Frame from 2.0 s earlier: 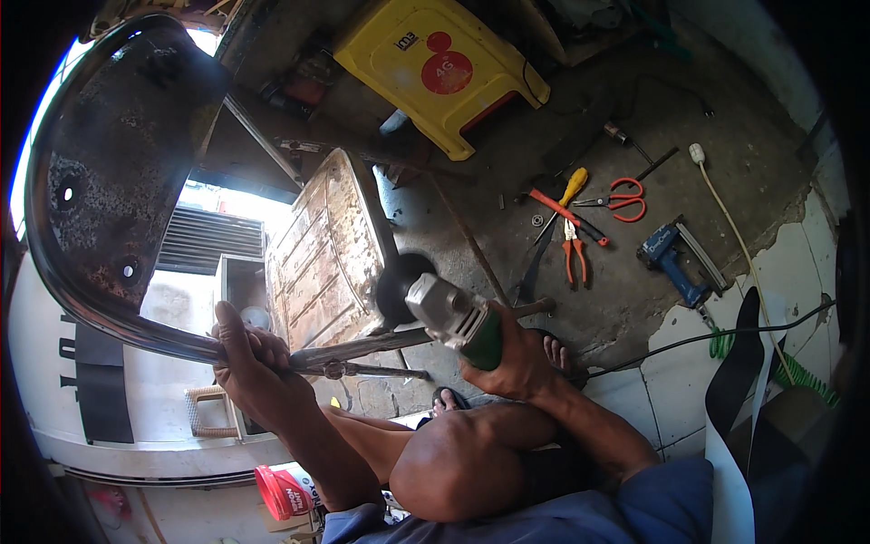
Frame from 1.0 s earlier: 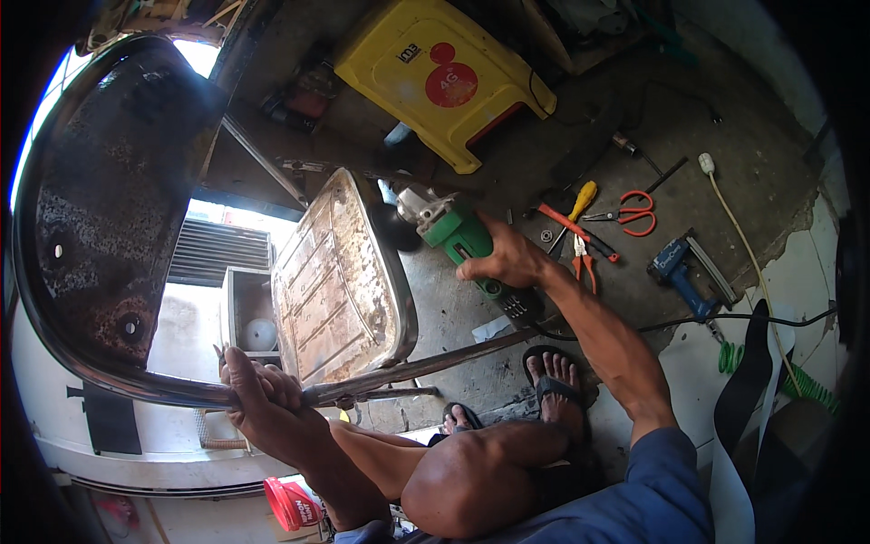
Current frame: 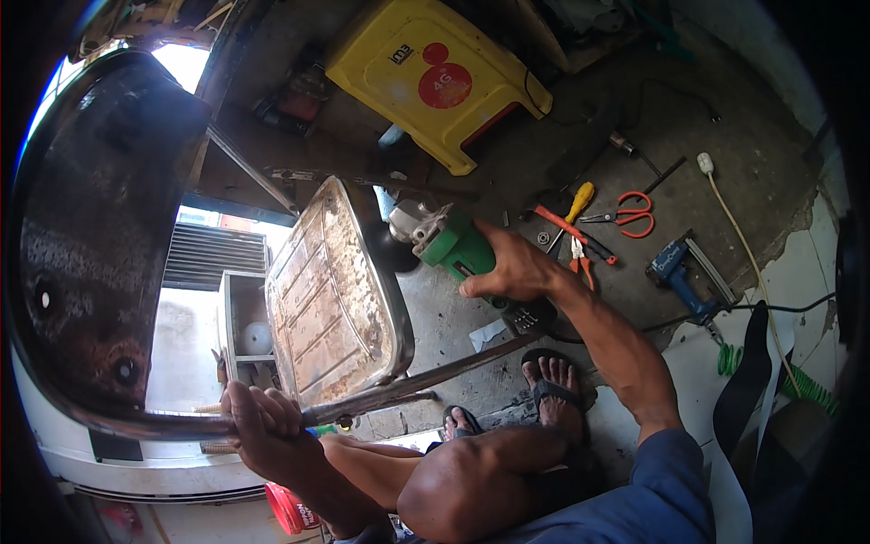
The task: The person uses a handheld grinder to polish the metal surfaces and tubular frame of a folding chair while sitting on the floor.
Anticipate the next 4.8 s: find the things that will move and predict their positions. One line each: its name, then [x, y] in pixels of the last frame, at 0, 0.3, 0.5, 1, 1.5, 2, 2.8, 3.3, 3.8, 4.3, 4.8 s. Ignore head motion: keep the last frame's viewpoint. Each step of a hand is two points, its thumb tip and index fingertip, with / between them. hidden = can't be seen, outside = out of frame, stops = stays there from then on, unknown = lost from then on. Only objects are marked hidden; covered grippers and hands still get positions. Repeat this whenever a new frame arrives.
green angle grinder: [457, 249] [440, 219] [443, 213] [484, 307] [461, 247] [448, 203] [431, 151] [447, 175] [475, 278] [505, 338] [537, 359]
rusty metal folding chair: [326, 299] [326, 301] [329, 300] [330, 308] [317, 298] [313, 295] [311, 290] [310, 296] [300, 316] [287, 344] [296, 351]
left hand: [225, 386]/[252, 423] [232, 423]/[259, 456] [228, 418]/[255, 454] [224, 413]/[251, 449] [232, 445]/[251, 474] [231, 457]/[248, 481] [239, 455]/[262, 484] [231, 451]/[250, 477] [218, 425]/[242, 458] [206, 348]/[235, 395] [197, 327]/[234, 365]
right hand: [468, 289]/[461, 233] [446, 253]/[443, 205] [448, 251]/[444, 205] [481, 348]/[475, 287] [461, 276]/[458, 262] [448, 214]/[443, 217] [431, 165]/[438, 171] [446, 194]/[449, 195] [473, 315]/[463, 275] [496, 384]/[494, 313] [530, 406]/[533, 331]

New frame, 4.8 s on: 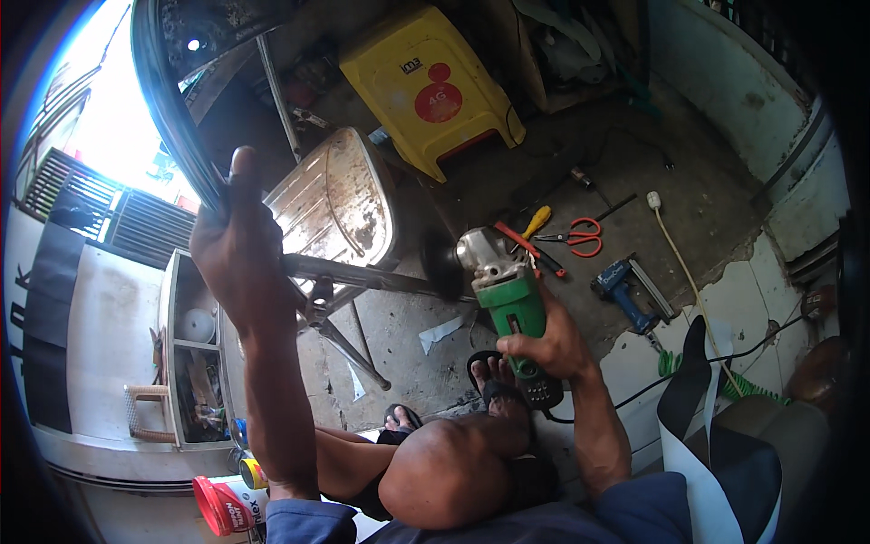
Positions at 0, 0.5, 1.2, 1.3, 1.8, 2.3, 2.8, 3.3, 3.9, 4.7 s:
green angle grinder: [508, 302] [528, 326] [505, 307] [498, 300] [441, 301] [385, 334] [380, 323] [404, 296] [378, 306] [405, 266]
rusty metal folding chair: [324, 211] [331, 213] [304, 227] [295, 233] [280, 286] [267, 299] [288, 293] [276, 292] [284, 323] [268, 294]
left hand: [242, 156]/[252, 212] [244, 153]/[251, 207] [187, 243]/[198, 274] [171, 264]/[182, 300] [160, 370]/[177, 390] [173, 376]/[194, 390] [180, 396]/[197, 398] [182, 407]/[203, 420] [226, 419]/[237, 421] [202, 403]/[224, 421]
right hand: [503, 343]/[504, 282] [520, 354]/[528, 313] [501, 331]/[512, 300] [493, 328]/[505, 299] [449, 331]/[460, 291] [406, 353]/[397, 313] [406, 338]/[393, 306] [428, 312]/[413, 279] [404, 317]/[388, 288] [437, 272]/[415, 248]

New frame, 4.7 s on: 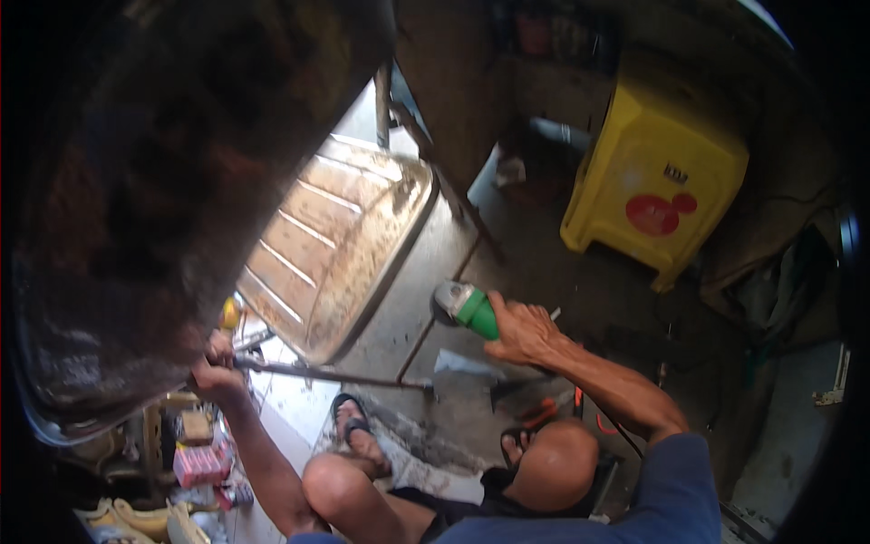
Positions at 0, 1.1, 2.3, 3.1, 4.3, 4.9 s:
green angle grinder: [474, 310] [474, 301] [486, 314] [476, 270] [418, 321] [411, 319]
rusty metal folding chair: [322, 245] [328, 262] [341, 252] [338, 255] [323, 273] [299, 290]
left hand: [193, 333]/[208, 361] [191, 319]/[217, 354] [183, 324]/[210, 356] [187, 324]/[213, 355] [198, 315]/[223, 344] [202, 310]/[231, 332]
right hand: [492, 345]/[497, 301] [487, 333]/[494, 296] [477, 347]/[499, 313] [492, 299]/[498, 263] [436, 342]/[441, 330] [431, 343]/[444, 329]

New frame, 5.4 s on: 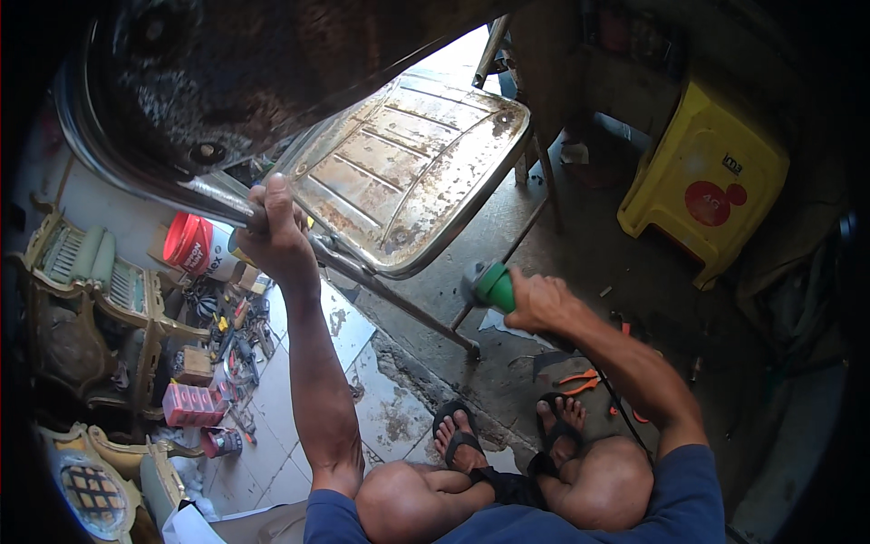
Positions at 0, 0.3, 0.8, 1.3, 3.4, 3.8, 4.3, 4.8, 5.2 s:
green angle grinder: [495, 286] [528, 278] [519, 304] [598, 266] [543, 269] [535, 282] [562, 255] [529, 284] [532, 287]
rusty metal folding chair: [394, 170] [410, 163] [411, 166] [400, 161] [371, 279] [371, 278] [370, 272] stops
left hand: [278, 176]/[287, 217] [278, 173]/[288, 213] [277, 174]/[292, 212] [271, 180]/[296, 203] [370, 206]/[362, 198] [366, 196]/[366, 188] stops
right hand: [517, 316]/[524, 281] [534, 315]/[548, 281] [526, 341]/[541, 298] [579, 297]/[609, 266] [546, 309]/[572, 252] [542, 313]/[572, 260] [542, 299]/[581, 254] [533, 314]/[567, 266] [534, 320]/[568, 272]

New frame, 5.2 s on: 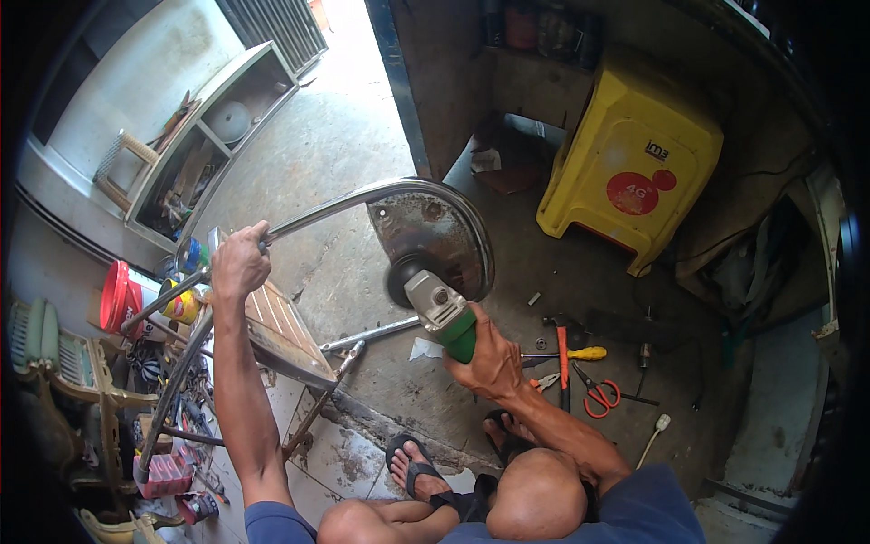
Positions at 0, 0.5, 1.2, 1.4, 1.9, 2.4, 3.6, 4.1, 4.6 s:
green angle grinder: [446, 317] [512, 296] [523, 312] [513, 274] [521, 272] [497, 276] [489, 295] [419, 305] [414, 276]
rusty metal folding chair: [281, 326] [284, 323] [285, 321] [288, 320] [286, 322] [268, 332] [261, 323] stops
left hand: [259, 246]/[263, 234] [258, 245]/[259, 236] [249, 245]/[252, 231] [251, 250]/[251, 240] [246, 265]/[245, 253] [225, 290]/[224, 280] [225, 269]/[227, 258] [231, 255]/[241, 235] [235, 256]/[245, 241]
right hand: [454, 349]/[481, 296] [491, 324]/[526, 297] [510, 321]/[521, 302] [502, 299]/[516, 273] [518, 297]/[519, 270] [501, 314]/[501, 279] [483, 337]/[507, 288] [442, 341]/[443, 280] [429, 325]/[438, 257]

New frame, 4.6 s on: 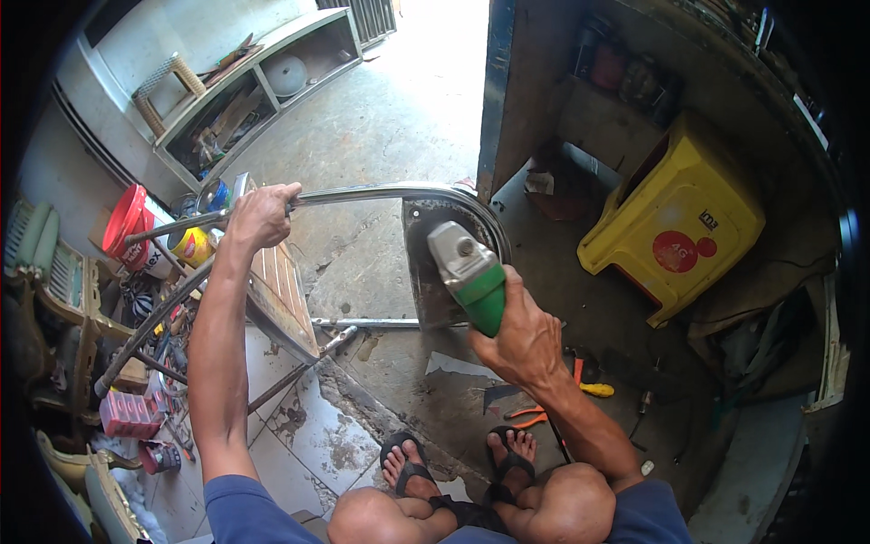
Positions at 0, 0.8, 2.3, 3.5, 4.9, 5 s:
green angle grinder: [473, 280] [491, 294] [445, 299] [482, 311] [447, 337] [455, 328]
right hand: [475, 332]/[502, 268] [491, 336]/[517, 281] [463, 338]/[482, 277] [484, 348]/[514, 296] [456, 366]/[479, 319] [460, 361]/[485, 315]

